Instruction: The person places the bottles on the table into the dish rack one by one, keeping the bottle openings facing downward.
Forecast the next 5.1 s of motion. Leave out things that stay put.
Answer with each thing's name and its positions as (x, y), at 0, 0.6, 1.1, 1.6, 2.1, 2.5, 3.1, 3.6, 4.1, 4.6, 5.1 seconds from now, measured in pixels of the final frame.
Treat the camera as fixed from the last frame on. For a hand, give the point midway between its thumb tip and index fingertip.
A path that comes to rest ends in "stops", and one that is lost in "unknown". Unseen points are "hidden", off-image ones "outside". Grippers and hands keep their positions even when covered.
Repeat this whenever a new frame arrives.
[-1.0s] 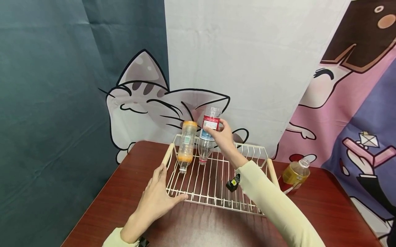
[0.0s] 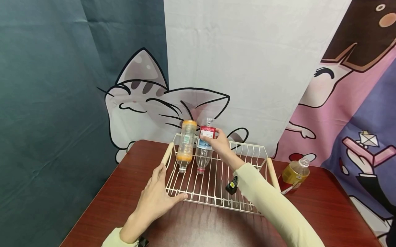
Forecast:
right hand: (207, 132) (207, 135) (207, 136) (205, 136) (205, 136) (205, 136) (210, 136) (217, 131) (225, 133) (239, 136) (267, 157)

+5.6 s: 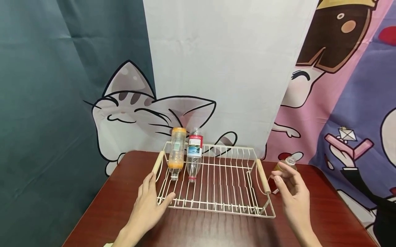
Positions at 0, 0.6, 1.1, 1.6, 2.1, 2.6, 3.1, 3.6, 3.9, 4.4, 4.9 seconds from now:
bottle with yellow and red label: (282, 174) (282, 174) (282, 174) (282, 174) (282, 174) (282, 173) (284, 175) (288, 178) (292, 179) (298, 184) (296, 185)
right hand: (278, 171) (301, 174) (301, 174) (292, 177) (285, 175) (284, 174) (285, 175) (288, 177) (292, 179) (299, 184) (296, 185)

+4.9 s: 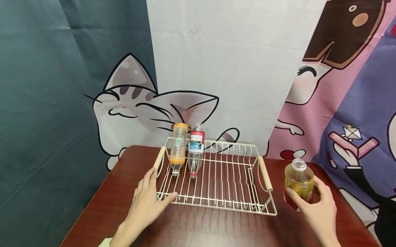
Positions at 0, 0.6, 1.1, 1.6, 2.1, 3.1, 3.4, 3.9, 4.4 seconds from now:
bottle with yellow and red label: (299, 185) (285, 186) (261, 189) (243, 193) (236, 196) (233, 196) (231, 191) (229, 181) (231, 181)
left hand: (164, 180) (181, 181) (198, 187) (216, 190) (226, 195) (224, 197) (218, 193) (210, 186) (213, 189)
right hand: (298, 184) (283, 184) (263, 189) (246, 195) (236, 196) (231, 197) (245, 193) (265, 178) (246, 178)

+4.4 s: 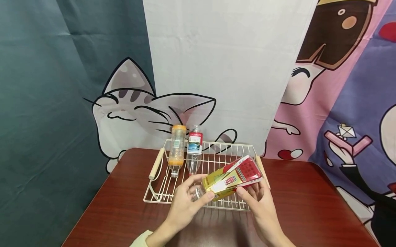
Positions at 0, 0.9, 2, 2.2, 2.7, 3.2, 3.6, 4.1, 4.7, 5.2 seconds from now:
bottle with yellow and red label: (229, 179) (229, 179) (231, 162) (229, 157) (228, 149) (227, 143) (226, 140) (223, 140) (220, 141) (218, 146)
left hand: (211, 188) (213, 191) (193, 190) (186, 189) (172, 181) (168, 184) (168, 184) unknown
right hand: (243, 176) (240, 172) (238, 154) (237, 149) (235, 140) (230, 133) (229, 130) (226, 129) (222, 131) (219, 135)

